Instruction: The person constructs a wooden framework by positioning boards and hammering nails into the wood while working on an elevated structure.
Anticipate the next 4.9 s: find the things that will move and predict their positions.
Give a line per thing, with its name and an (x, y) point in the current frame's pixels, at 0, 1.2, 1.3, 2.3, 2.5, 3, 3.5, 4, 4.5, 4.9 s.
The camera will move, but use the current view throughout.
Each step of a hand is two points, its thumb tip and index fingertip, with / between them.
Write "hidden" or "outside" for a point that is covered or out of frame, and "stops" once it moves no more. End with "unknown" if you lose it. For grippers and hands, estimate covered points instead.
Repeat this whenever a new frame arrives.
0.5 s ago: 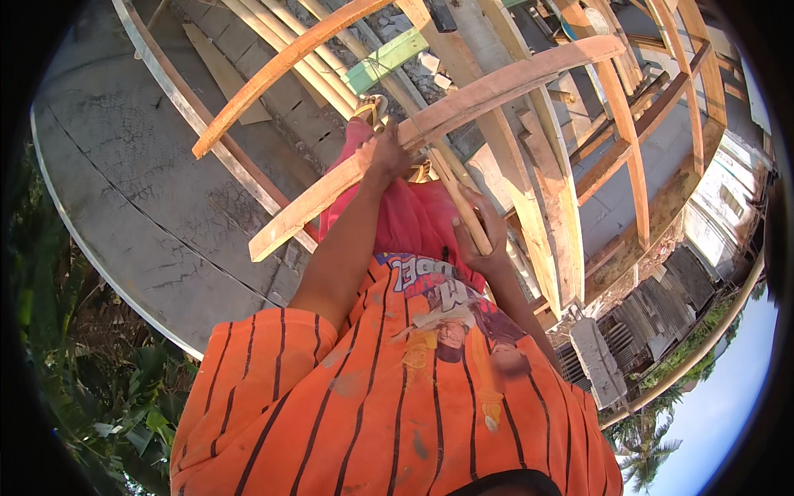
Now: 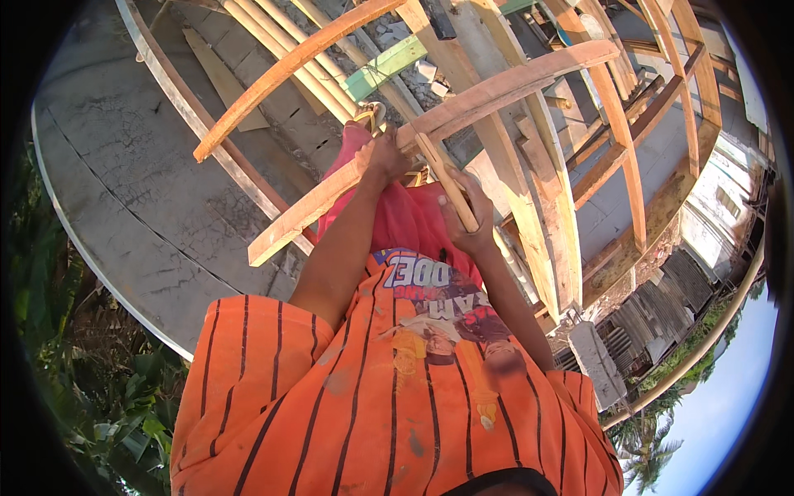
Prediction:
hand saw with long wooden handle: (431, 154) (485, 266) (483, 261) (445, 193) (431, 170) (439, 187) (491, 274) (479, 254) (513, 282) (520, 270)
long reddish wooden beam: (428, 126) (416, 127) (416, 128) (423, 124) (421, 121) (416, 122) (416, 116) (423, 108) (432, 95) (418, 96)
left hand: (405, 156)/(396, 137) (400, 164)/(388, 142) (402, 163)/(390, 140) (401, 155)/(391, 125) (398, 160)/(388, 128) (396, 159)/(387, 132) (394, 153)/(378, 120) (383, 154)/(379, 136) (385, 145)/(381, 129) (379, 130)/(362, 121)
right hand: (451, 212)/(457, 183) (497, 321)/(509, 289) (487, 297)/(497, 265) (463, 247)/(472, 217) (448, 227)/(456, 198) (452, 226)/(459, 197) (499, 330)/(507, 295) (480, 309)/(490, 279) (522, 357)/(538, 318) (531, 340)/(544, 304)

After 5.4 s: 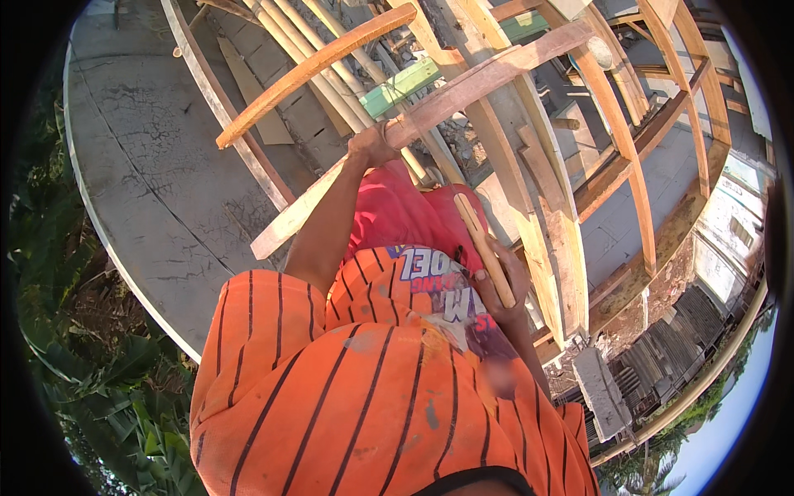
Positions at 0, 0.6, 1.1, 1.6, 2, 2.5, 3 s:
hand saw with long wooden handle: (465, 208) (463, 221) (456, 211) (428, 166) (454, 191) (645, 181) (566, 221)
long reddish wooden beam: (424, 115) (423, 119) (423, 130) (425, 130) (422, 128) (444, 102) (418, 107)
left hand: (400, 156)/(386, 126) (397, 140)/(389, 135) (409, 144)/(393, 144) (406, 146)/(402, 140) (398, 152)/(408, 135) (407, 159)/(389, 126) (396, 139)/(386, 120)
right hand: (479, 271)/(488, 239) (486, 280)/(493, 246) (469, 253)/(476, 217) (457, 226)/(461, 194) (483, 250)/(490, 218) (591, 231)/(618, 228) (525, 236)/(543, 218)

